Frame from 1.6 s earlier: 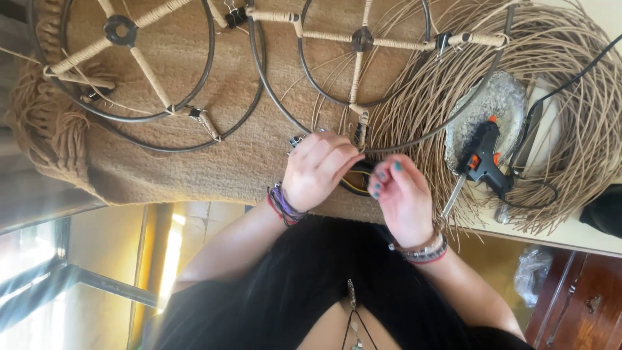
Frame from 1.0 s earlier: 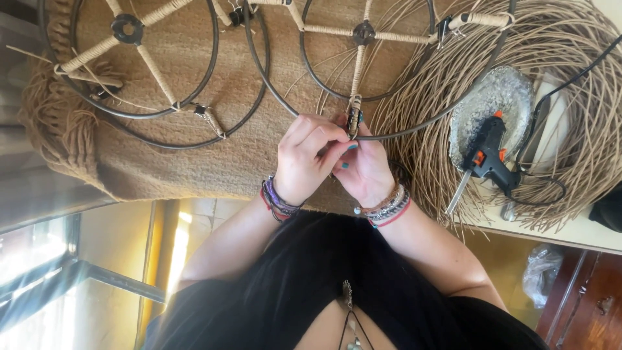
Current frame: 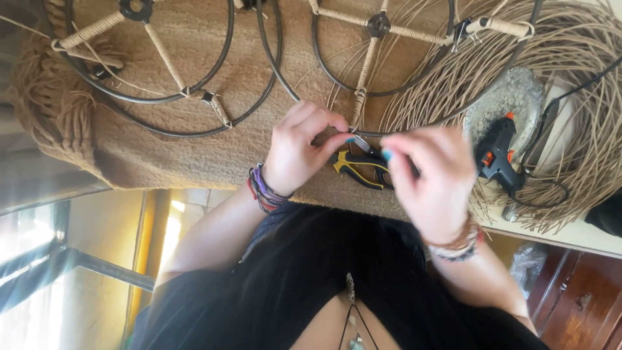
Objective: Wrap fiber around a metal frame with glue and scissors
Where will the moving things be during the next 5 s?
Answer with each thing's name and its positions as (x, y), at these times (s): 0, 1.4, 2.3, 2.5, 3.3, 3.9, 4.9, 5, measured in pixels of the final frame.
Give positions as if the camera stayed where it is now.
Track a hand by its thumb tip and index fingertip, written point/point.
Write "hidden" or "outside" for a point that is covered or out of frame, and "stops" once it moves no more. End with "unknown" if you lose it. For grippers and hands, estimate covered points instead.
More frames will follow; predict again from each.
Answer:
fiber-wrapped metal ring frame: (378, 29) (392, 38) (391, 42) (392, 43) (390, 43) (388, 43) (392, 46) (392, 47)
black-handled scissors: (374, 153) (397, 162) (410, 187) (442, 189) (422, 165) (401, 151) (323, 188) (286, 150)
left hand: (351, 131)/(344, 130) (361, 138)/(360, 142) (361, 140)/(358, 143) (363, 139)/(358, 143) (365, 139)/(365, 133) (369, 141)/(369, 135) (366, 138)/(363, 131) (366, 137)/(365, 131)
right hand: (391, 146)/(384, 142) (401, 180)/(400, 166) (430, 206)/(426, 182) (461, 214)/(446, 188) (429, 195)/(423, 175) (400, 186)/(411, 163) (333, 193)/(331, 187) (328, 178)/(326, 182)

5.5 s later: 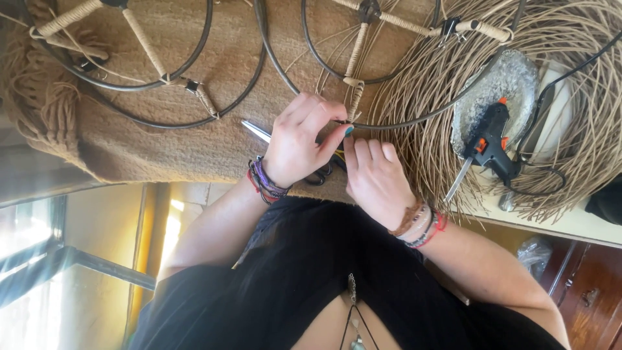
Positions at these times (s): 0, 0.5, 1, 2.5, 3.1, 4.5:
fiber-wrapped metal ring frame: (369, 19) (366, 9) (363, 8) (365, 10) (366, 10) (370, 8)
yellow and black pliers: (340, 156) (433, 140) (408, 129) (423, 126) (413, 122) hidden
left hand: (348, 122)/(344, 119) (350, 122)/(338, 123) (351, 123)/(342, 118) (349, 121)/(338, 116) (315, 124)/(293, 111) (352, 128)/(347, 116)
right hand: (354, 172)/(347, 142) (454, 158)/(453, 136) (439, 129)/(436, 132) (445, 135)/(443, 113) (440, 113)/(441, 125) (356, 123)/(355, 129)

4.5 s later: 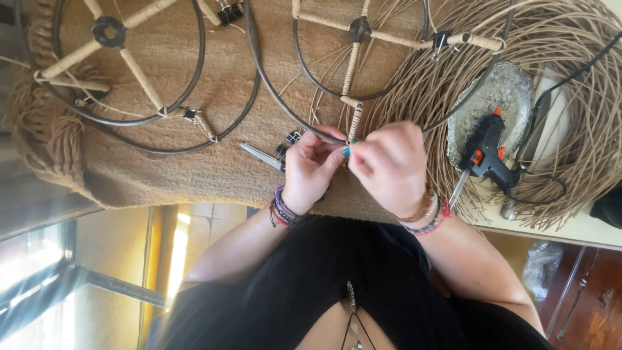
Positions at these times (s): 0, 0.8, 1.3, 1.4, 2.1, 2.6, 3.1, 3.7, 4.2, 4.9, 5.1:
fiber-wrapped metal ring frame: (360, 35) (374, 30) (360, 35) (353, 34) (345, 12) (344, 16) (344, 21) (351, 18) (350, 16) (347, 16) (343, 11)
black and orange hot glue gun: (485, 150) (492, 145) (514, 161) (555, 175) (429, 107) (355, 91) (391, 104) (353, 108) (361, 110) (437, 99) (415, 116)
right hand: (352, 144)/(351, 149) (491, 178)/(507, 147) (518, 180)/(537, 174) (555, 196)/(542, 211) (426, 153)/(439, 111) (355, 146)/(378, 91) (380, 141)/(400, 98) (357, 142)/(376, 107) (365, 146)/(379, 117) (445, 132)/(422, 128) (427, 150)/(410, 142)

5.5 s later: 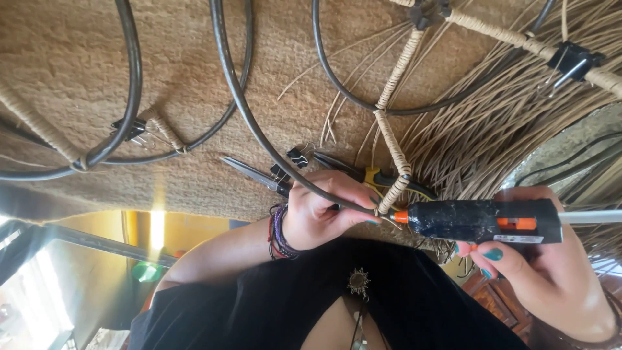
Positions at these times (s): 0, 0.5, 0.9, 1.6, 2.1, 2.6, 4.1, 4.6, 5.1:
fiber-wrapped metal ring frame: (426, 34) (424, 34) (426, 34) (426, 36) (429, 35) (432, 35) (432, 72) (427, 79) (426, 73)
black and orange hot glue gun: (481, 221) (482, 224) (483, 224) (489, 228) (498, 232) (483, 225) (541, 221) stops
left hand: (377, 219)/(371, 204) (376, 221)/(370, 205) (376, 221)/(369, 205) (377, 220)/(371, 206) (379, 220)/(372, 205) (378, 219)/(370, 205) (376, 217)/(362, 195) (364, 219)/(354, 196) (355, 216)/(345, 202)
right hand: (487, 242)/(490, 211) (483, 244)/(481, 239) (484, 246)/(477, 235) (487, 251)/(494, 211) (494, 253)/(502, 223) (484, 251)/(487, 223) (562, 249)/(608, 224) (440, 302)/(454, 274) (416, 237)/(418, 245)

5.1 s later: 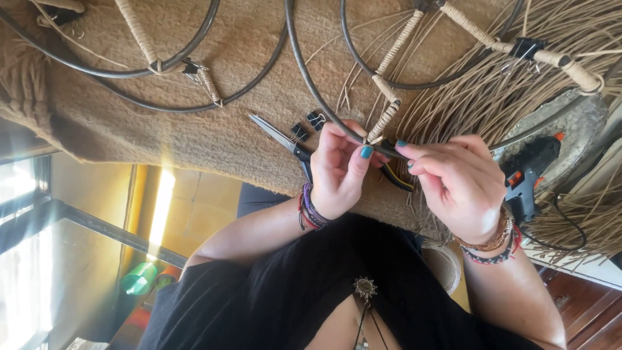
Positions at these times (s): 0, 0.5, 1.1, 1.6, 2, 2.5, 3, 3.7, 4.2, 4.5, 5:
fiber-wrapped metal ring frame: (426, 19) (426, 18) (416, 22) (408, 21) (403, 23) (411, 22) (417, 24) (418, 33) (426, 31) (427, 27) (430, 21)
left hand: (365, 150)/(356, 143) (365, 150)/(355, 140) (370, 151)/(360, 140) (369, 153)/(358, 140) (368, 149)/(356, 139) (368, 146)/(357, 139) (375, 145)/(360, 139) stops
right hand: (417, 159)/(419, 171) (406, 186)/(404, 154) (397, 139)/(397, 141) (394, 133)/(390, 136) (389, 121)/(386, 127) (396, 174)/(402, 180) (397, 162)/(406, 175) (417, 154)/(420, 173) (412, 156)/(416, 166) (413, 165)/(410, 129) (389, 132)/(399, 153)

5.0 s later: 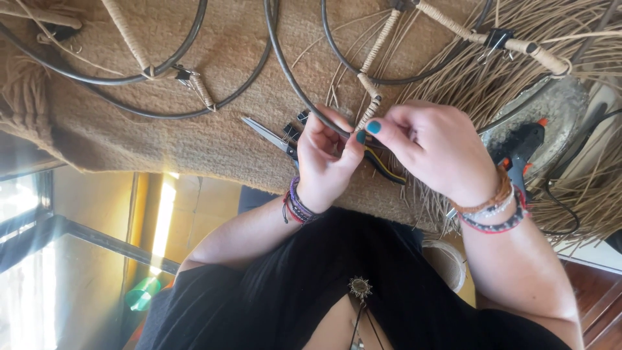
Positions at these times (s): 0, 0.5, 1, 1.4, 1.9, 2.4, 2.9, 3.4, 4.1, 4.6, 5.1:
left hand: (360, 135)/(347, 131) (364, 137)/(351, 131) (359, 133)/(349, 130) (357, 134)/(348, 128) (317, 157)/(316, 139) (350, 132)/(372, 121) (370, 121)/(383, 126) (366, 120)/(379, 129) (369, 123)/(381, 127) (357, 167)/(360, 154) (363, 139)/(367, 132)
right hand: (374, 123)/(387, 144) (365, 122)/(401, 168) (366, 110)/(396, 159) (365, 110)/(396, 160) (367, 116)/(397, 164) (382, 108)/(394, 162) (414, 143)/(426, 136) (408, 146)/(418, 143) (415, 123)/(419, 124) (424, 120)/(414, 120) (375, 163)/(364, 125)

